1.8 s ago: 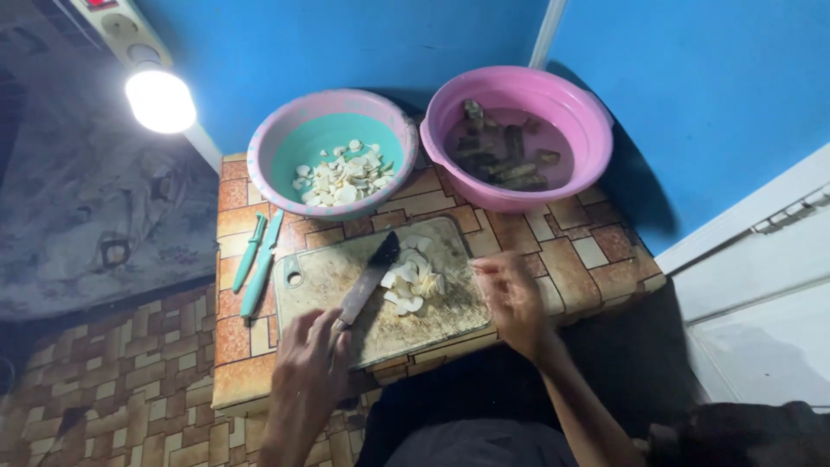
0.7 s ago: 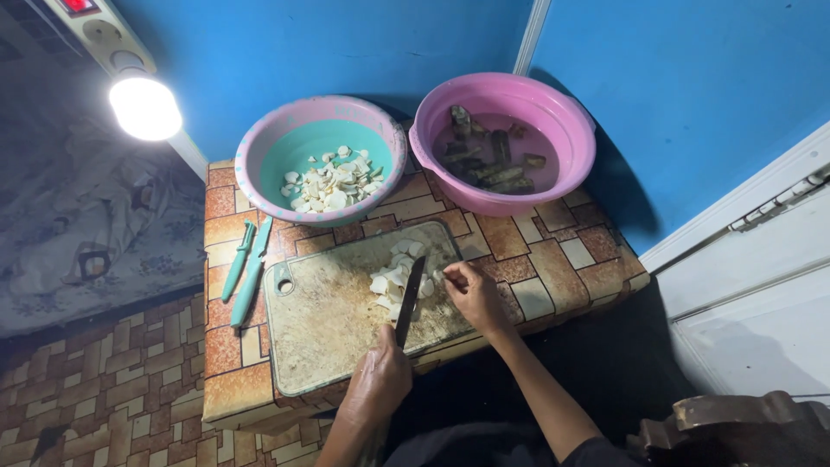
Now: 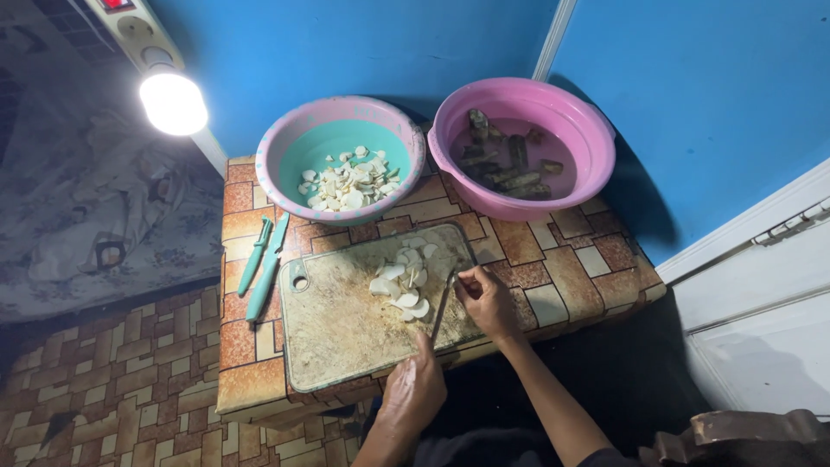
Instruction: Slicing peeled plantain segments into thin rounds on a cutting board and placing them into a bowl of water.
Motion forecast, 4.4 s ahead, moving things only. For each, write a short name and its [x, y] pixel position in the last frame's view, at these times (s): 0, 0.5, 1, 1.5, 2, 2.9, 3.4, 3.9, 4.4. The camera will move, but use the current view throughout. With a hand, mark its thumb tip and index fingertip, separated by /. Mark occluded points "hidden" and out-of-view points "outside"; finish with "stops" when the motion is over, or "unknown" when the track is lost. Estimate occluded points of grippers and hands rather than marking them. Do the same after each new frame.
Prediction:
large dark-bladed knife: [437, 324] [441, 318] [435, 318] [445, 318] [441, 306] [434, 307] [435, 311] [425, 316] [432, 325]
left hand: [422, 369]/[425, 346] [425, 358]/[434, 337] [427, 350]/[431, 339] [438, 350]/[439, 350] [437, 342]/[431, 311] [425, 353]/[428, 330] [426, 350]/[428, 329] [420, 351]/[413, 325] [422, 374]/[417, 336]
right hand: [453, 287]/[458, 282] [455, 271]/[457, 270] [458, 271]/[461, 273] [455, 272]/[461, 272] [460, 271]/[462, 267] [461, 279]/[457, 271] [453, 280]/[451, 270] [446, 284]/[454, 281] [451, 277]/[456, 278]

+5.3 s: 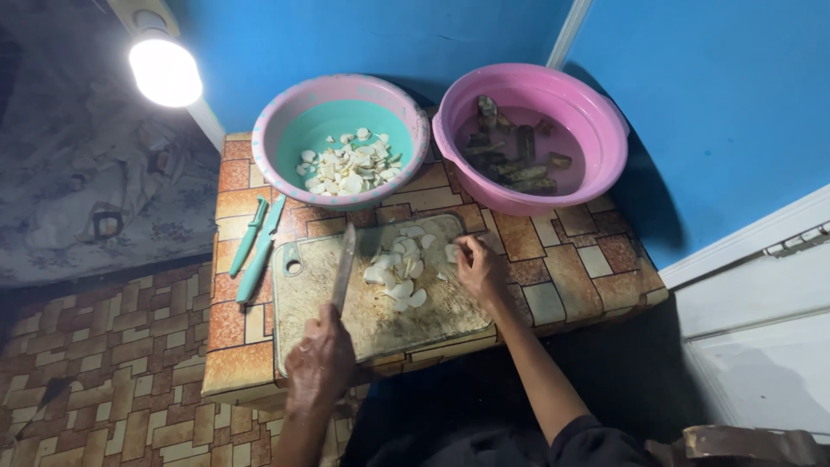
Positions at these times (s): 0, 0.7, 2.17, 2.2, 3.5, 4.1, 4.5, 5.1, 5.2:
handful of white plantain slices: hidden hidden [396, 284] [396, 284] [393, 281] [349, 169] hidden hidden hidden
right hand: [457, 251]/[457, 245] [379, 312]/[375, 274] [372, 196]/[376, 217] [375, 212]/[380, 226] [375, 281]/[387, 282] [328, 160]/[338, 145] [414, 264]/[415, 255] [389, 300]/[383, 286] [399, 293]/[393, 288]

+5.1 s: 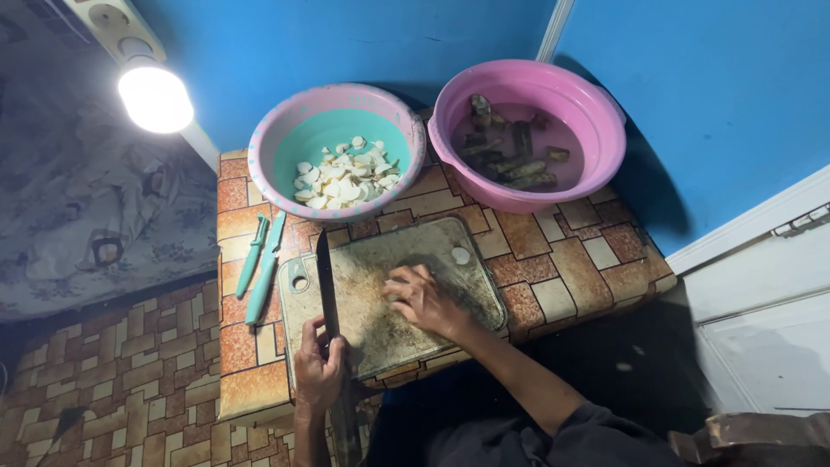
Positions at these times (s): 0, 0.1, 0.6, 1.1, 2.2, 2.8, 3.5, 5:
large dark-bladed knife: [331, 314] [329, 314] [330, 314] [329, 313] [326, 314] [324, 316] [303, 329] [310, 312]
short white plantain end piece: [460, 256] [460, 256] [460, 256] [460, 256] [460, 256] [443, 261] [422, 268] [341, 266]
few white plantain slices: [399, 285] [396, 279] [398, 275] [404, 267] [418, 268] [355, 182] hidden hidden
left hand: [338, 336]/[333, 322] [339, 336]/[333, 323] [339, 336]/[333, 321] [337, 334]/[332, 321] [336, 335]/[331, 325] [334, 337]/[328, 325] [319, 338]/[311, 331] [322, 325]/[313, 320]
right hand: [393, 308]/[385, 295] [402, 301]/[396, 295] [400, 291]/[394, 282] [403, 282]/[395, 272] [415, 273]/[412, 270] [343, 202]/[345, 167] [420, 270]/[416, 263] [518, 162]/[516, 151]

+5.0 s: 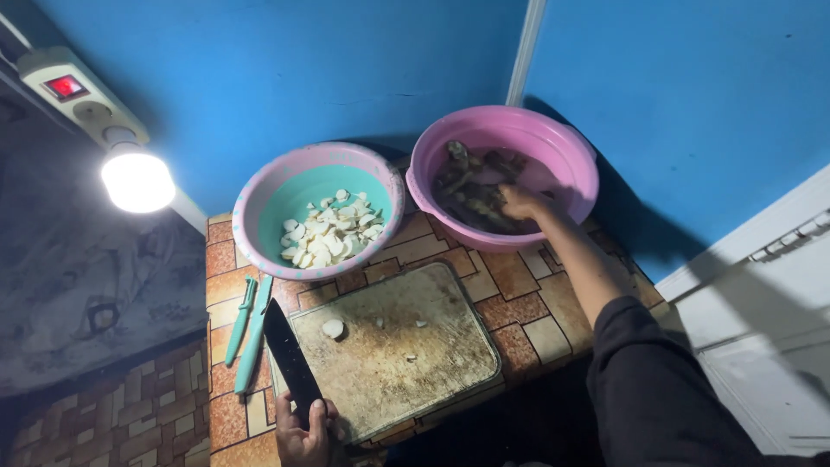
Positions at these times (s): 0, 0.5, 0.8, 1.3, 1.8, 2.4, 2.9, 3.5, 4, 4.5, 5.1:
large dark-bladed knife: [303, 387] [300, 391] [299, 394] [301, 394] [304, 396] [306, 394] [322, 390] [367, 401] [392, 373] stops
greenish plantain segment: hidden hidden [502, 193] [533, 181] [535, 168] [569, 172] [523, 185] [423, 311] stops
left hand: [317, 400]/[307, 394] [316, 404]/[307, 398] [314, 405]/[308, 402] [317, 405]/[310, 404] [317, 405]/[310, 403] [319, 406]/[313, 402] [336, 402]/[332, 390] [378, 414]/[375, 416] [394, 398]/[394, 392] stops
right hand: [502, 207]/[499, 196] [501, 187]/[509, 177] [493, 192]/[504, 199] [532, 171]/[531, 157] [550, 158]/[554, 149] [588, 152]/[577, 159] [516, 169]/[509, 164] [418, 315]/[416, 302] [416, 314]/[421, 304] stops

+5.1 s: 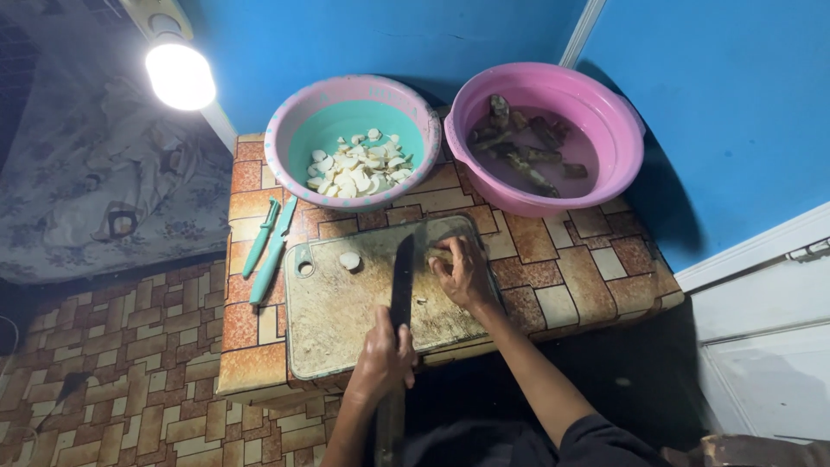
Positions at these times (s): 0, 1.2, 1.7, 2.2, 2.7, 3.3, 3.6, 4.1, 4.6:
large dark-bladed knife: [401, 311] [418, 294] [414, 283] [415, 297] [415, 276] [413, 298] [415, 281] [405, 289] [412, 297]
left hand: [404, 328]/[401, 326] [413, 331]/[411, 326] [421, 306]/[413, 302] [407, 330]/[405, 323] [409, 309]/[407, 298] [400, 336]/[404, 326] [409, 313]/[409, 305] [418, 329]/[412, 311] [402, 334]/[410, 326]

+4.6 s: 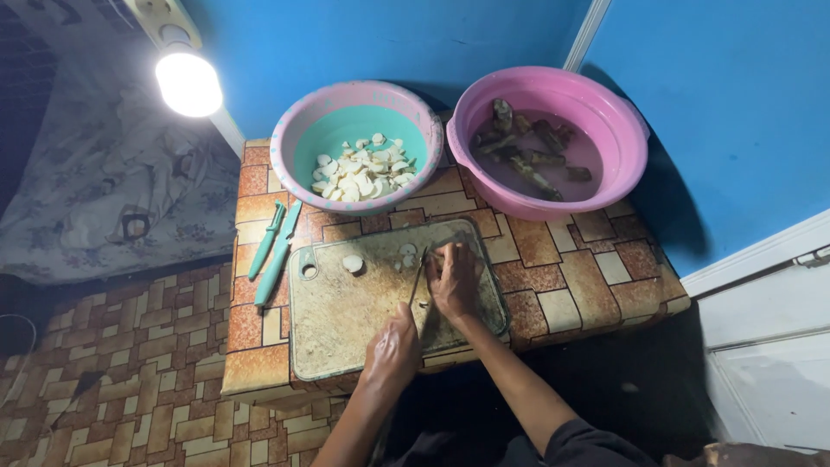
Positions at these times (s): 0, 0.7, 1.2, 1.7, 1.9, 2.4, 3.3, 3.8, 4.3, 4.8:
large dark-bladed knife: [411, 300] [409, 298] [414, 296] [411, 318] [396, 305] [414, 297] [412, 297] [413, 301] [420, 275] [416, 299]
left hand: [401, 336]/[408, 329] [401, 338]/[403, 323] [403, 336]/[406, 323] [394, 351]/[403, 348] [388, 345]/[394, 333] [403, 335]/[411, 326] [420, 323]/[408, 303] [402, 337]/[403, 326] [416, 302]/[419, 296] [405, 337]/[411, 329]

